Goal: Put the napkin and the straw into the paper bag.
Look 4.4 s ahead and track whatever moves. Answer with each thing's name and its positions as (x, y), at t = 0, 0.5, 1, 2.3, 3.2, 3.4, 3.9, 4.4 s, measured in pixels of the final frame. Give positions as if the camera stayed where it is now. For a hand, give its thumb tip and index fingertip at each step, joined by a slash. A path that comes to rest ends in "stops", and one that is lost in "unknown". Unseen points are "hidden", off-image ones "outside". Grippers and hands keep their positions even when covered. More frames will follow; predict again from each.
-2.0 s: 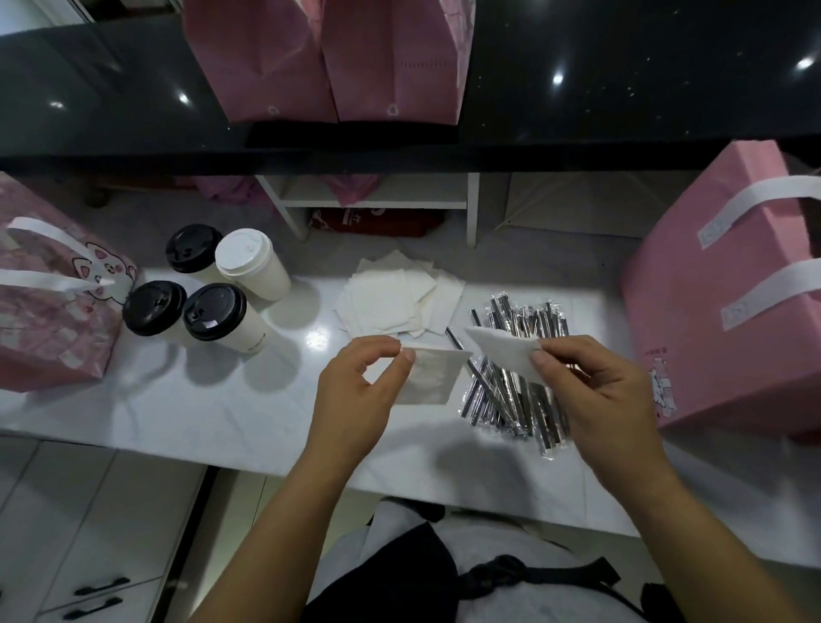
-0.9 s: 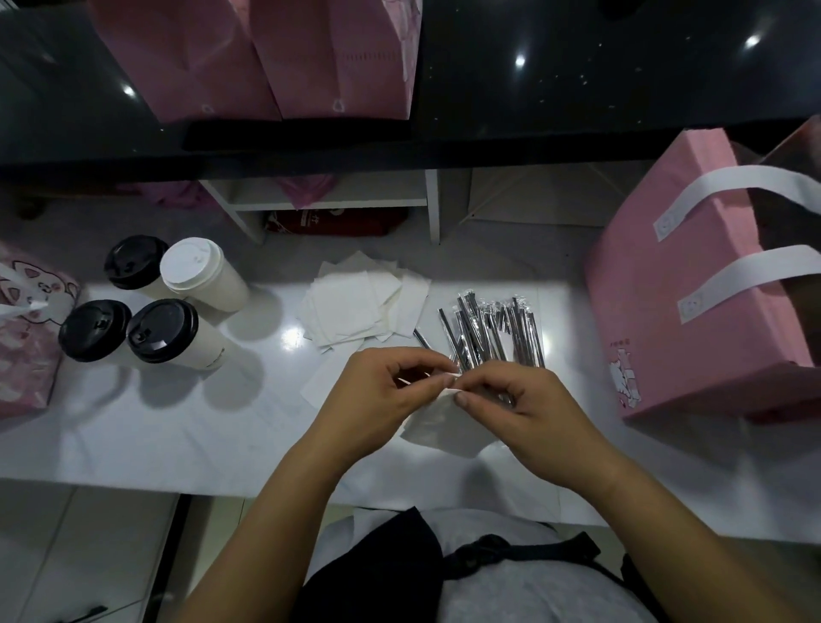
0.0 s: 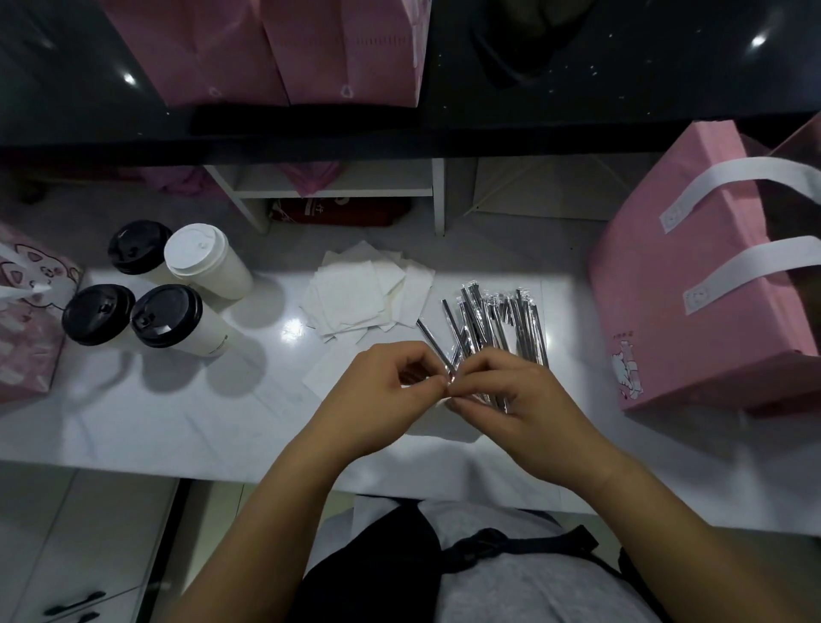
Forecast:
white paper napkins: (446, 414) (458, 413) (556, 372) (567, 379) (559, 371) (562, 371) (560, 375) (567, 396)
pair of wrapped black straws: hidden hidden hidden (461, 388) (538, 376) (549, 384) (547, 391) (563, 412)
left hand: (442, 380)/(451, 387) (454, 404)/(466, 366) (446, 371)/(467, 343) (429, 373)/(440, 368) (535, 396)/(525, 380) (548, 402)/(534, 389) (548, 412)/(530, 399) (552, 399)/(546, 354)
right hand: (448, 399)/(439, 396) (459, 419)/(460, 376) (582, 383)/(581, 370) (594, 375)/(592, 370) (571, 363)/(567, 348) (577, 365)/(570, 350) (564, 367)/(563, 350) (574, 387)/(580, 373)

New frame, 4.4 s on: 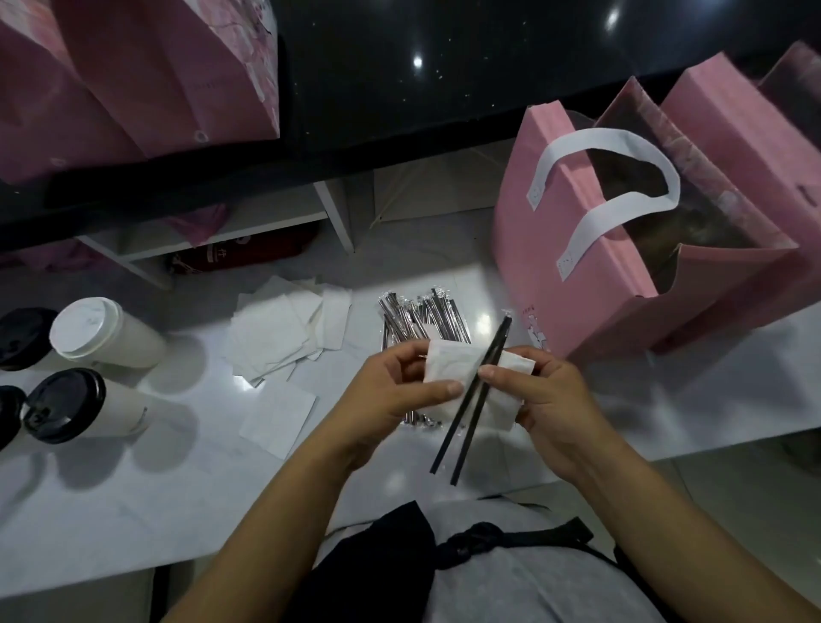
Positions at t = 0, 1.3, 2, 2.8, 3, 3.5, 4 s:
white paper napkins: (475, 383) (488, 539) outside outside outside outside hidden
pair of wrapped black straws: (473, 399) (474, 531) outside outside outside outside hidden
left hand: (461, 390)/(453, 347) (484, 507)/(463, 471) outside outside outside outside outside
right hand: (477, 373)/(481, 359) (469, 512)/(462, 479) outside outside outside outside outside

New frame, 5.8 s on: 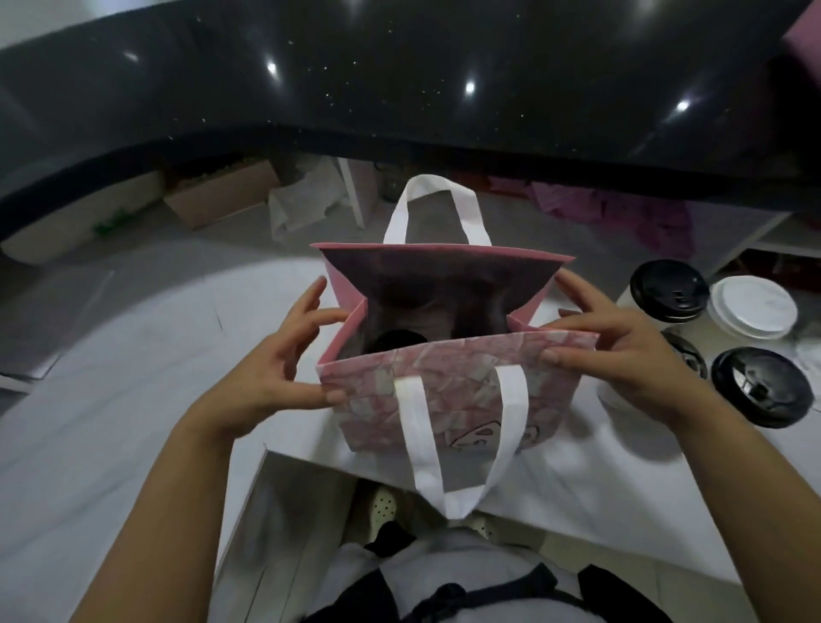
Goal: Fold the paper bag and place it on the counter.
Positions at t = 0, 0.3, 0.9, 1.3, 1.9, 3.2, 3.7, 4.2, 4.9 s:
pink patterned bag with white handles: (449, 353) (449, 358) (457, 354) (457, 363) (466, 387) (459, 420) (458, 418) (462, 416) (467, 366)
left hand: (356, 390)/(360, 306) (358, 356)/(369, 304) (366, 297)/(360, 285) (365, 298)/(364, 265) (361, 329)/(379, 324) (452, 418)/(457, 388) (382, 374)/(396, 359) (345, 365)/(361, 349) (354, 335)/(331, 296)
right hand: (543, 366)/(528, 337) (535, 332)/(520, 313) (539, 304)/(539, 281) (545, 303)/(552, 261) (569, 334)/(551, 325) (461, 412)/(469, 402) (531, 392)/(518, 371) (597, 379)/(582, 367) (573, 329)/(584, 283)

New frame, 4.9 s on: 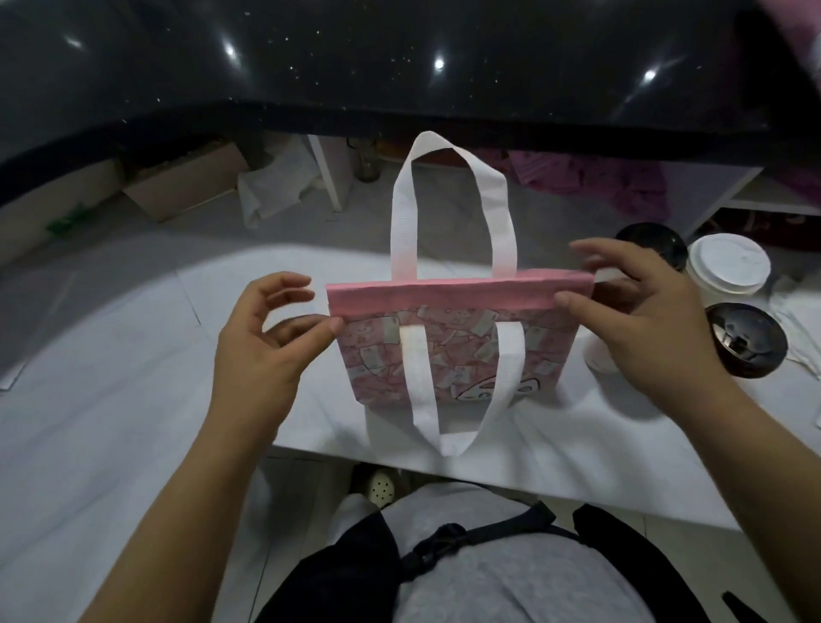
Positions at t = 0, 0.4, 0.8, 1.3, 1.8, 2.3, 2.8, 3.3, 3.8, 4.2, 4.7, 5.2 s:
pink patterned bag with white handles: (458, 340) (460, 343) (468, 337) (475, 321) (452, 304) (470, 301) (451, 297) (511, 264) outside (798, 38) outside outside
left hand: (340, 315)/(314, 277) (337, 300)/(321, 263) (334, 307)/(335, 278) (377, 311)/(372, 266) (357, 287)/(354, 263) (354, 350)/(376, 351) (398, 313)/(428, 323) (456, 312)/(464, 327) outside (757, 76)/(707, 13) (696, 33)/(696, 24) outside
right hand: (561, 294)/(570, 247) (574, 295)/(571, 265) (604, 292)/(595, 264) (571, 306)/(577, 264) (573, 355)/(583, 323) (562, 351)/(550, 347) (506, 277)/(485, 313) (614, 273)/(561, 258) outside outside outside outside

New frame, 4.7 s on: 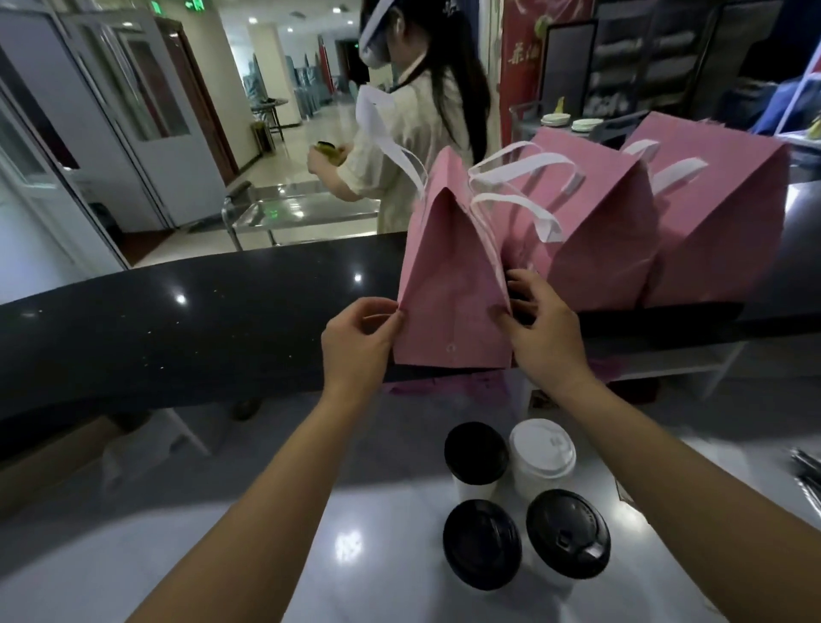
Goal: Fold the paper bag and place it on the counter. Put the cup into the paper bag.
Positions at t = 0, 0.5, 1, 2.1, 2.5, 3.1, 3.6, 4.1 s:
pink patterned bag with white handles: (452, 270) (463, 254) (470, 251) hidden hidden hidden hidden hidden
left hand: (402, 313)/(400, 308) (422, 288)/(425, 288) (420, 287)/(421, 289) outside unknown
right hand: (491, 306)/(500, 275) (525, 290)/(529, 292) (534, 297)/(534, 296) outside unknown

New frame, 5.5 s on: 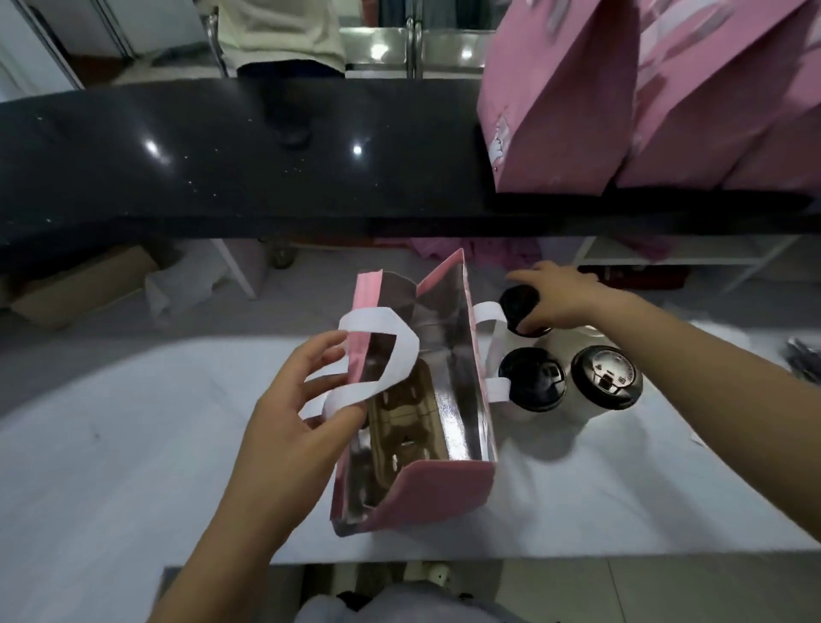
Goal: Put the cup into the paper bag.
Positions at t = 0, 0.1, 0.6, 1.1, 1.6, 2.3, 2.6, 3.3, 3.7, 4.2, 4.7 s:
pink patterned bag with white handles: (417, 405) (418, 403) (419, 400) (432, 416) (422, 407) (427, 403) (426, 396) (424, 395) (404, 390) (414, 394) (414, 394)
white paper cup with black lid: (520, 315) (517, 314) (509, 277) (400, 319) (382, 373) (414, 385) (410, 380) (405, 387) (413, 374) stops
white paper cup with black lid: (529, 383) (529, 383) (529, 383) (529, 383) (529, 383) (529, 383) (529, 383) (529, 383) (529, 383) (517, 379) (542, 290)
left hand: (362, 392)/(352, 338) (356, 390)/(343, 337) (317, 384)/(299, 338) (325, 395)/(324, 353) (299, 394)/(289, 350) (304, 393)/(294, 356) (309, 395)/(299, 354) (324, 393)/(314, 352) (298, 371)/(286, 335) (312, 380)/(310, 331) (324, 390)/(357, 355)
right hand: (516, 331)/(504, 274) (512, 335)/(498, 279) (505, 313)/(495, 245) (410, 371)/(372, 251) (398, 384)/(355, 334) (421, 398)/(390, 345) (418, 386)/(388, 345) (415, 400)/(380, 355) (506, 296)/(502, 278) (508, 408)/(501, 349) (540, 342)/(557, 224)

